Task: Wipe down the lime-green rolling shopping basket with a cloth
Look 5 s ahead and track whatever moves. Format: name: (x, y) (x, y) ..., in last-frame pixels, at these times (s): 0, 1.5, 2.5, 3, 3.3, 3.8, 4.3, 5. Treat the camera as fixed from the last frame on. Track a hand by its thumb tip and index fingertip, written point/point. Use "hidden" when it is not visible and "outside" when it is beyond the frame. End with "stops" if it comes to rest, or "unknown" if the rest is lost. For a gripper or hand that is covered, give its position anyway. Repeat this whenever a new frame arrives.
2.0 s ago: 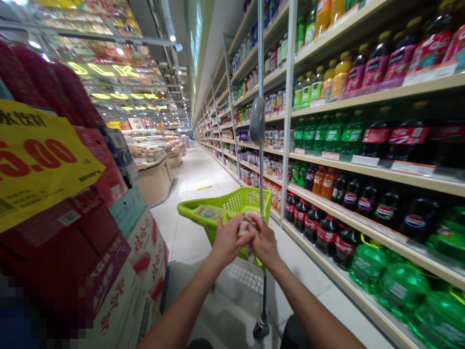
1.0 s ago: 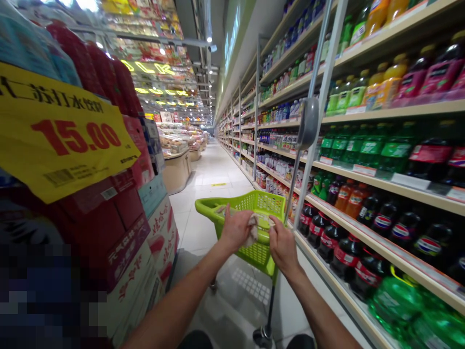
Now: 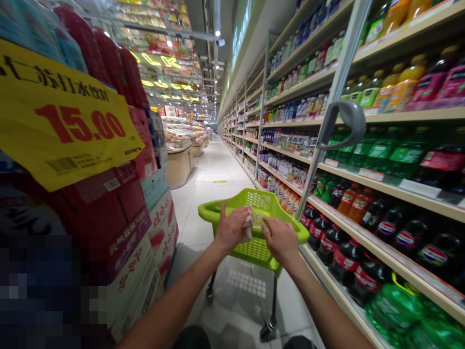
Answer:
crumpled whitish cloth: (247, 223) (225, 215) (254, 226) (233, 219) (209, 215) (235, 216) (250, 223) (247, 217)
left hand: (238, 220)/(245, 213) (228, 213)/(233, 206) (245, 224)/(251, 214) (222, 223)/(229, 212) (208, 219)/(212, 208) (228, 222)/(233, 212) (242, 228)/(250, 217) (242, 233)/(244, 213)
right hand: (265, 225)/(262, 220) (280, 223)/(278, 210) (275, 231)/(271, 220) (273, 235)/(269, 225) (274, 237)/(269, 227) (274, 237)/(269, 227) (276, 238)/(271, 226) (250, 229)/(244, 213)

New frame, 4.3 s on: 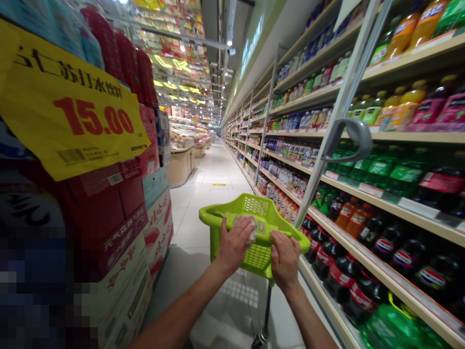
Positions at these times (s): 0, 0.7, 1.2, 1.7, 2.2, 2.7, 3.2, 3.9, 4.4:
crumpled whitish cloth: (249, 229) (246, 223) (298, 228) (299, 236) (304, 237) (305, 240) (291, 239) (274, 236) (290, 238)
left hand: (241, 233)/(249, 223) (240, 239)/(243, 218) (243, 237)/(242, 221) (242, 238)/(243, 222) (248, 238)/(248, 223) (249, 239)/(248, 223) (251, 239)/(250, 224) (237, 237)/(234, 222) (236, 239)/(232, 222)
right hand: (274, 247)/(269, 234) (248, 235)/(243, 219) (310, 232)/(304, 231) (301, 243)/(294, 237) (298, 242)/(297, 234) (298, 249)/(293, 237) (287, 250)/(282, 236) (274, 250)/(268, 239) (283, 250)/(277, 238)

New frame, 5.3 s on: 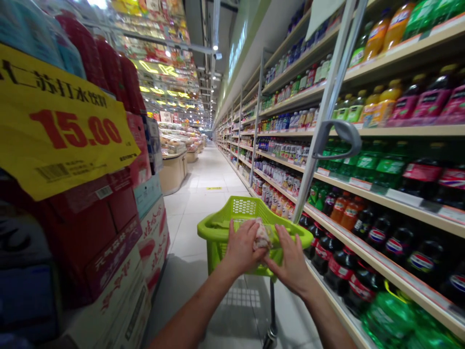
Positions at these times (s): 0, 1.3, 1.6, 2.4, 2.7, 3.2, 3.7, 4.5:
crumpled whitish cloth: (261, 236) (240, 233) (262, 240) (253, 239) (225, 236) (217, 234) (223, 240) (270, 253)
left hand: (266, 246)/(264, 225) (238, 229)/(242, 218) (255, 239)/(261, 226) (247, 238)/(251, 227) (226, 234)/(231, 224) (216, 230)/(222, 221) (219, 231)/(223, 231) (262, 261)/(269, 247)
right hand: (263, 252)/(272, 225) (280, 246)/(282, 229) (281, 247)/(283, 230) (276, 248)/(277, 231) (280, 249)/(281, 231) (282, 248)/(283, 231) (282, 244)/(283, 229) (290, 260)/(281, 247)

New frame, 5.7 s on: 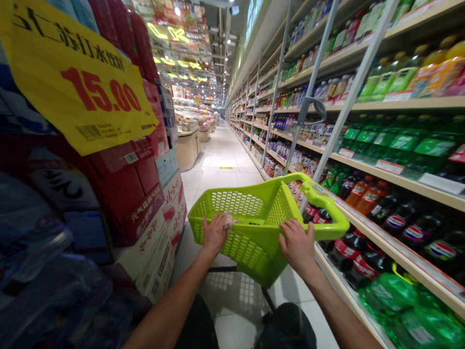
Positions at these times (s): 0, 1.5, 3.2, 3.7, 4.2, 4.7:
crumpled whitish cloth: (227, 221) (216, 258) (185, 281) (217, 248) (228, 237) (244, 230)
left hand: (227, 227)/(231, 219) (214, 258)/(219, 249) unknown
right hand: (282, 233)/(278, 225) (255, 254)/(253, 240) (196, 284)/(183, 279) (213, 254)/(207, 250) (229, 252)/(221, 245) (247, 249)/(239, 241)

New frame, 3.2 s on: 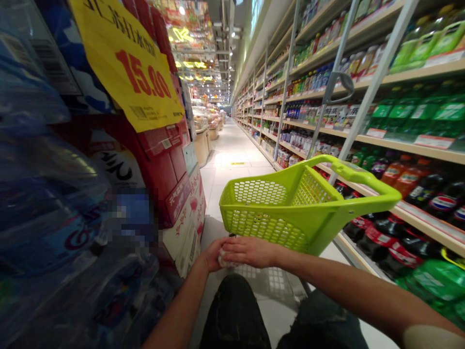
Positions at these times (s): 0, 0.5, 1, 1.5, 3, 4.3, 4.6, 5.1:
crumpled whitish cloth: (225, 257) (246, 231) (257, 219) (273, 211) (336, 232) (293, 227) (269, 203) (250, 210)
right hand: (235, 259)/(222, 255) (242, 237)/(236, 233) (260, 233)/(251, 226) (279, 230)/(269, 222) (352, 238)/(335, 227) (300, 231)/(287, 225) (279, 220)/(268, 213) (254, 223)/(245, 218)

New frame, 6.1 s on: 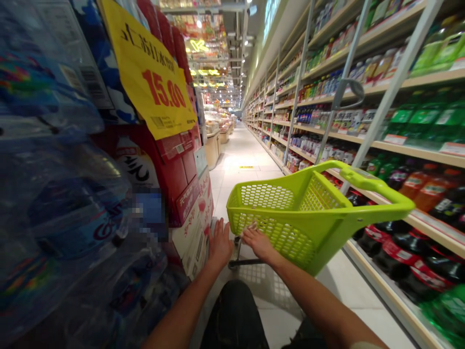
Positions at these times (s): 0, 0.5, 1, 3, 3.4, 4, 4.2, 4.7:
crumpled whitish cloth: (249, 231) (247, 217) (294, 207) (379, 193) (342, 193) (299, 214) (305, 208) (306, 215)
left hand: (227, 241)/(228, 224) (233, 239)/(234, 222) (248, 230)/(248, 213) (305, 241)/(310, 213) (246, 230)/(251, 212) (262, 247)/(263, 221) (264, 250)/(267, 225) (267, 254)/(270, 229)
right hand: (244, 234)/(237, 231) (246, 226)/(239, 221) (299, 211)/(288, 203) (384, 203)/(371, 194) (339, 204)/(327, 196) (310, 223)/(298, 216) (311, 222)/(299, 213) (311, 226)/(301, 218)

